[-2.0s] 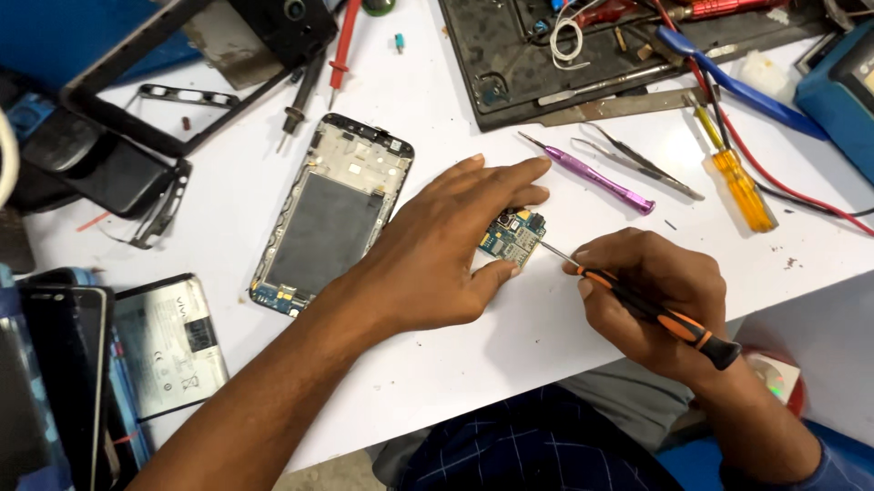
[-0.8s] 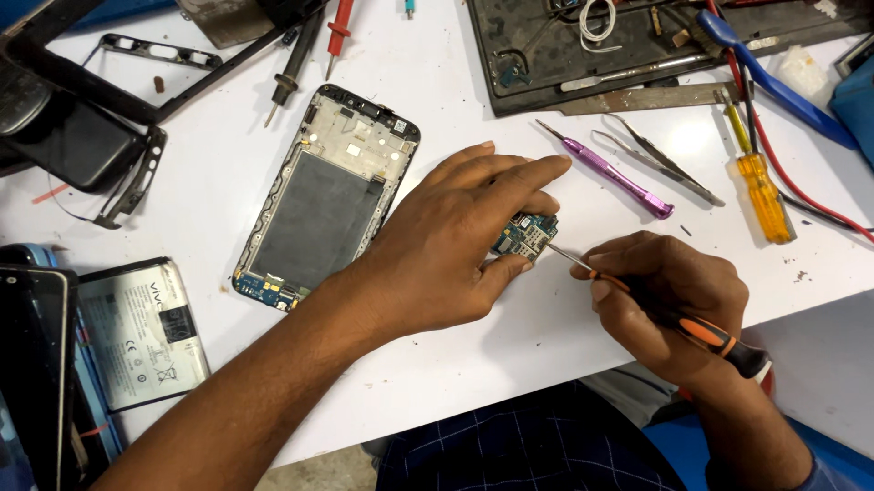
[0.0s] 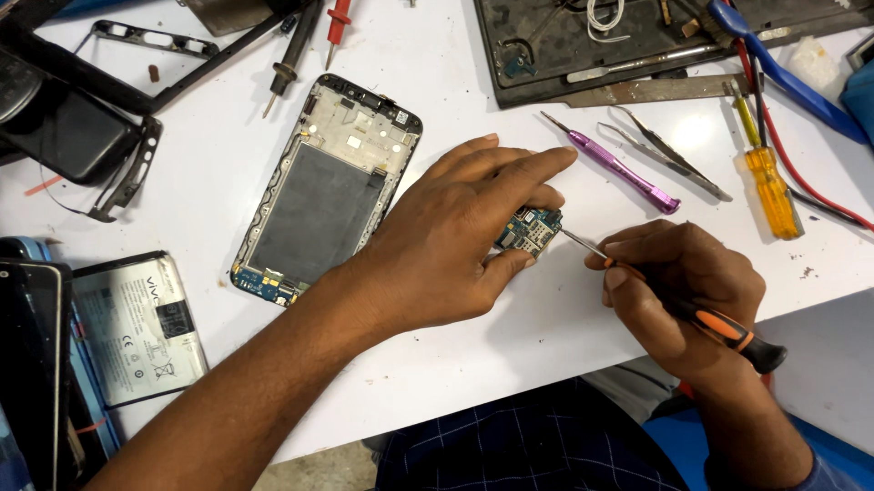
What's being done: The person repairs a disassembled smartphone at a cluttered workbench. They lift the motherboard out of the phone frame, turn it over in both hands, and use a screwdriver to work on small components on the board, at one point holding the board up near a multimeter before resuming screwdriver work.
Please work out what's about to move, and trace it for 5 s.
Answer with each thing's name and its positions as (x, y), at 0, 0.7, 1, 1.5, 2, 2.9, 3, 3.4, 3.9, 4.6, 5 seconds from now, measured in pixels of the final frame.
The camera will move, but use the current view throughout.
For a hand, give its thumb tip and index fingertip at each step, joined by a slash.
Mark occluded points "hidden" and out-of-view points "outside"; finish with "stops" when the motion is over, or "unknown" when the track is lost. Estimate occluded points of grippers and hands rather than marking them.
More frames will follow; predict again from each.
blue phone motherboard: (530, 230) (529, 232) (528, 234) (529, 237) (532, 237) (531, 238) (531, 238) (527, 230) (526, 223) (522, 211) (522, 213)
orange and black screwdriver: (675, 300) (674, 301) (669, 299) (669, 300) (665, 300) (660, 295) (661, 297) (663, 285) (671, 278) (663, 291) (643, 289)
left hand: (531, 261)/(567, 154) (530, 268)/(565, 152) (527, 268)/(561, 159) (532, 269)/(564, 160) (533, 270)/(565, 162) (535, 270)/(565, 162) (532, 270)/(564, 160) (486, 242)/(555, 139) (499, 247)/(530, 143) (525, 261)/(544, 132) (507, 256)/(553, 138)
right hand: (621, 269)/(619, 253) (622, 266)/(622, 253) (621, 264)/(619, 249) (620, 267)/(618, 251) (610, 272)/(616, 251) (608, 267)/(616, 249) (606, 268)/(615, 250) (612, 257)/(616, 234) (626, 258)/(629, 226) (608, 272)/(619, 251) (589, 278)/(599, 254)

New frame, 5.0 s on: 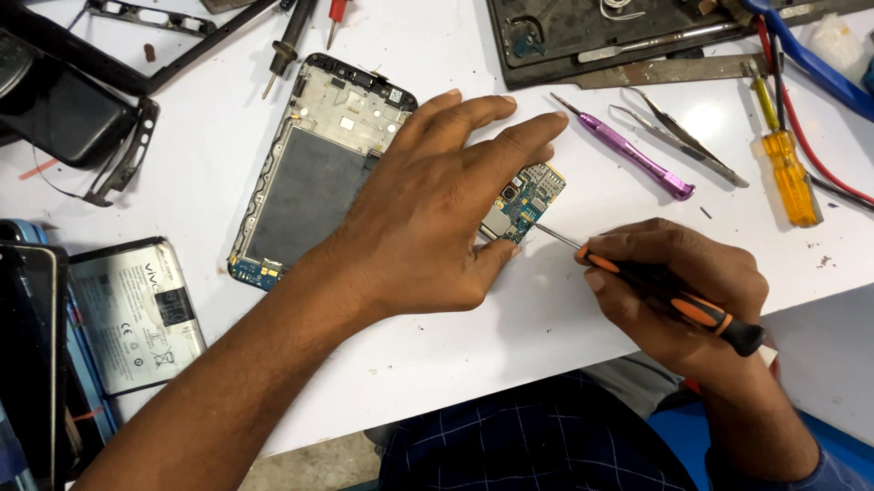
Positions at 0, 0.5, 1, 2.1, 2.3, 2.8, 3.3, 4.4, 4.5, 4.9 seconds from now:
blue phone motherboard: (522, 202) (521, 201) (522, 200) (526, 197) (525, 199) (525, 200) (525, 199) (527, 191) (528, 190) (540, 182)
orange and black screwdriver: (650, 282) (646, 279) (648, 279) (653, 273) (655, 277) (665, 275) (659, 275) (678, 263) (677, 261) (687, 253)
left hand: (506, 247)/(556, 120) (506, 247)/(554, 123) (509, 246)/(554, 122) (514, 243)/(557, 115) (516, 244)/(557, 114) (514, 243)/(556, 117) (513, 243)/(556, 117) (515, 238)/(557, 111) (513, 235)/(557, 112) (528, 231)/(573, 99)
right hand: (593, 271)/(604, 246) (591, 268)/(600, 240) (591, 268)/(600, 240) (599, 257)/(608, 237) (597, 256)/(604, 236) (608, 255)/(620, 233) (604, 258)/(613, 236) (624, 242)/(628, 226) (626, 239)/(628, 226) (631, 236)/(632, 219)

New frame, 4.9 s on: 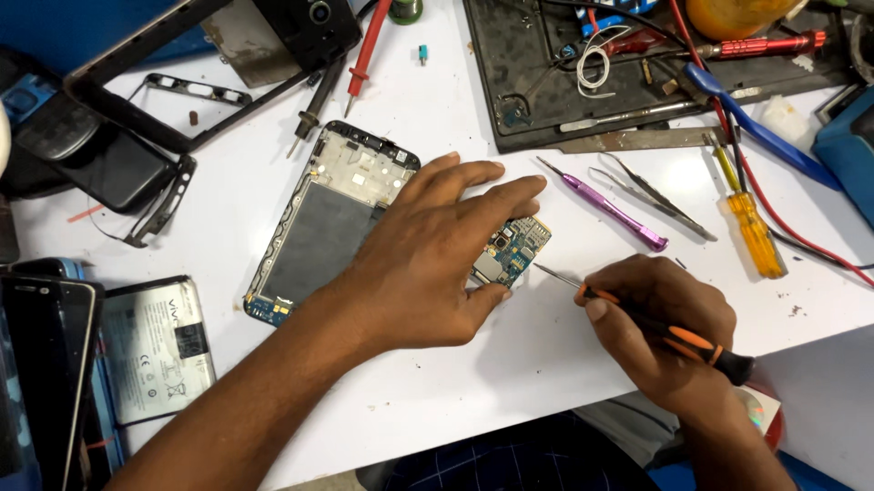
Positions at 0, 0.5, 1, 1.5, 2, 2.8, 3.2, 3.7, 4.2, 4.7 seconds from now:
blue phone motherboard: (511, 251) (521, 257) (526, 253) (528, 244) (529, 243) (530, 251) (539, 247) (598, 173) hidden hidden
orange and black screwdriver: (645, 319) (671, 332) (678, 323) (683, 321) (679, 315) (676, 330) (702, 319) outside stops
left hand: (502, 294)/(537, 183) (514, 298)/(553, 182) (519, 296)/(558, 176) (485, 286)/(552, 173) (475, 276)/(546, 169) (498, 280)/(551, 178) (519, 276)/(568, 181) (589, 163)/(584, 41) unknown
right hand: (596, 300)/(597, 284) (612, 304)/(611, 290) (615, 298)/(617, 282) (617, 293)/(619, 277) (614, 291)/(616, 278) (615, 301)/(616, 285) (630, 289)/(631, 271) (617, 277)/(587, 211) unknown

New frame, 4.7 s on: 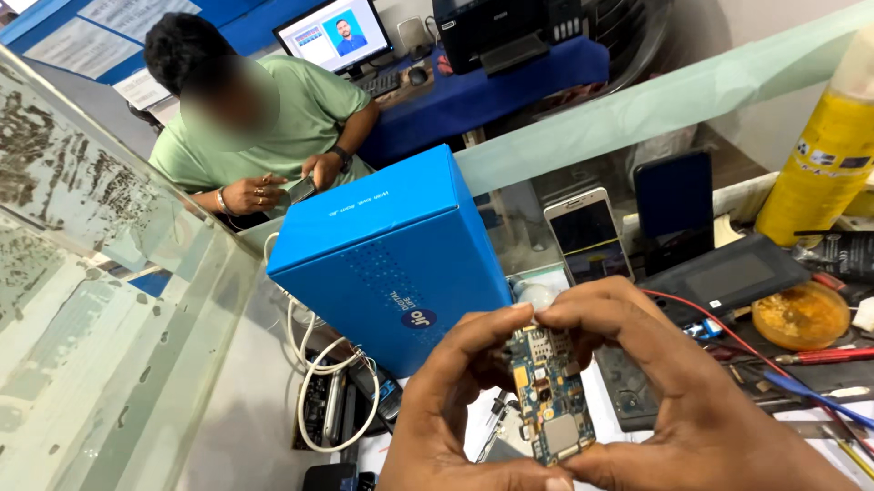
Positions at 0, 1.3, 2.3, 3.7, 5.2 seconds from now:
blue phone motherboard: (549, 391) (639, 350) (620, 344) (589, 318) (698, 475)
left hand: (576, 481)/(526, 313) (647, 474)/(591, 294) (635, 441)/(573, 270) (578, 347)/(580, 346) outside/(679, 425)
right hand: (572, 463)/(549, 317) (672, 423)/(648, 260) (673, 435)/(625, 262) (631, 335)/(632, 328) (708, 447)/(689, 416)

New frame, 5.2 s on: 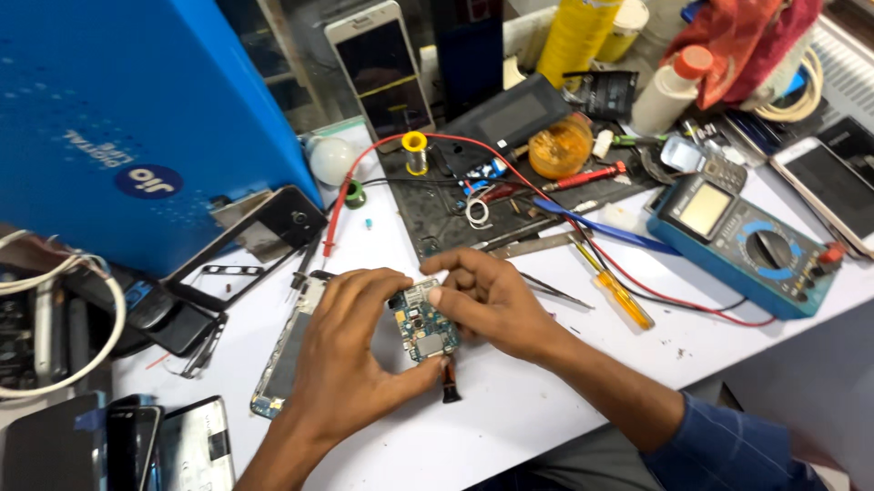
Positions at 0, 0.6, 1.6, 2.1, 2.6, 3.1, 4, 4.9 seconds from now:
blue phone motherboard: (425, 322) (410, 314) (386, 294) (378, 290) (391, 298) (418, 319) (437, 365) (408, 337)
orange and black screwdriver: (448, 366) (448, 366) (448, 366) (450, 309) (472, 301) (479, 307) (487, 347) (501, 358)
left hand: (435, 362)/(407, 284) (418, 351)/(389, 283) (403, 327)/(353, 264) (398, 322)/(348, 260) (412, 336)/(361, 265) (434, 359)/(399, 286) (443, 391)/(432, 324) (401, 347)/(398, 341)
right hand: (435, 298)/(426, 275) (433, 306)/(420, 270) (441, 290)/(442, 276) (471, 316)/(466, 288) (492, 306)/(499, 282) (500, 305)/(508, 291) (517, 326)/(528, 313) (532, 328)/(544, 320)

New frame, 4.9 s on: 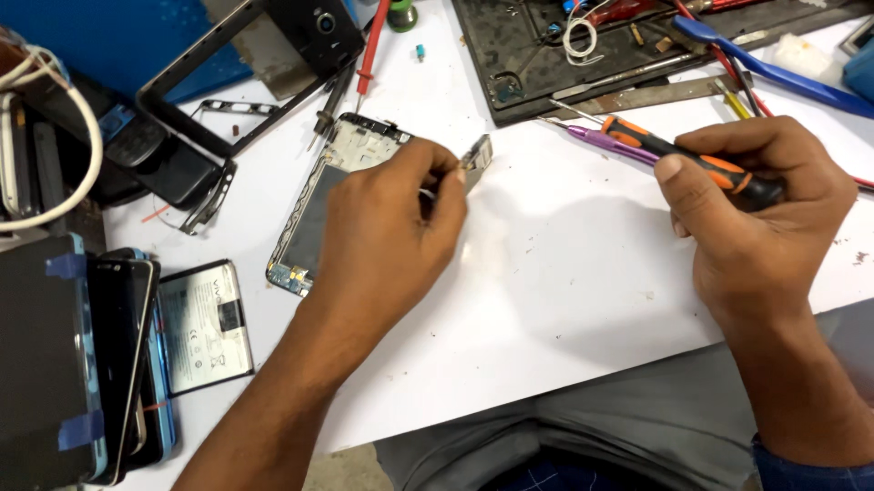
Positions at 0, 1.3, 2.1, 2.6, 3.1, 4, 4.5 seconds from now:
blue phone motherboard: (468, 166) (513, 196) (481, 90) (485, 58) (483, 54) (480, 67) (483, 69)
orange and black screwdriver: (669, 151) (708, 166) (603, 72) (614, 67) (594, 37) (600, 47) (595, 53)
left hand: (458, 179)/(452, 174) (510, 223)/(500, 203) (493, 130)/(450, 82) (497, 98)/(459, 58) (495, 91)/(458, 57) (494, 103)/(455, 69) (496, 107)/(455, 71)
right hand: (670, 158)/(693, 148) (708, 140)/(713, 153) (567, 114)/(552, 98) (574, 124)/(579, 98) (561, 106)/(557, 82) (558, 117)/(556, 95) (556, 118)/(555, 94)

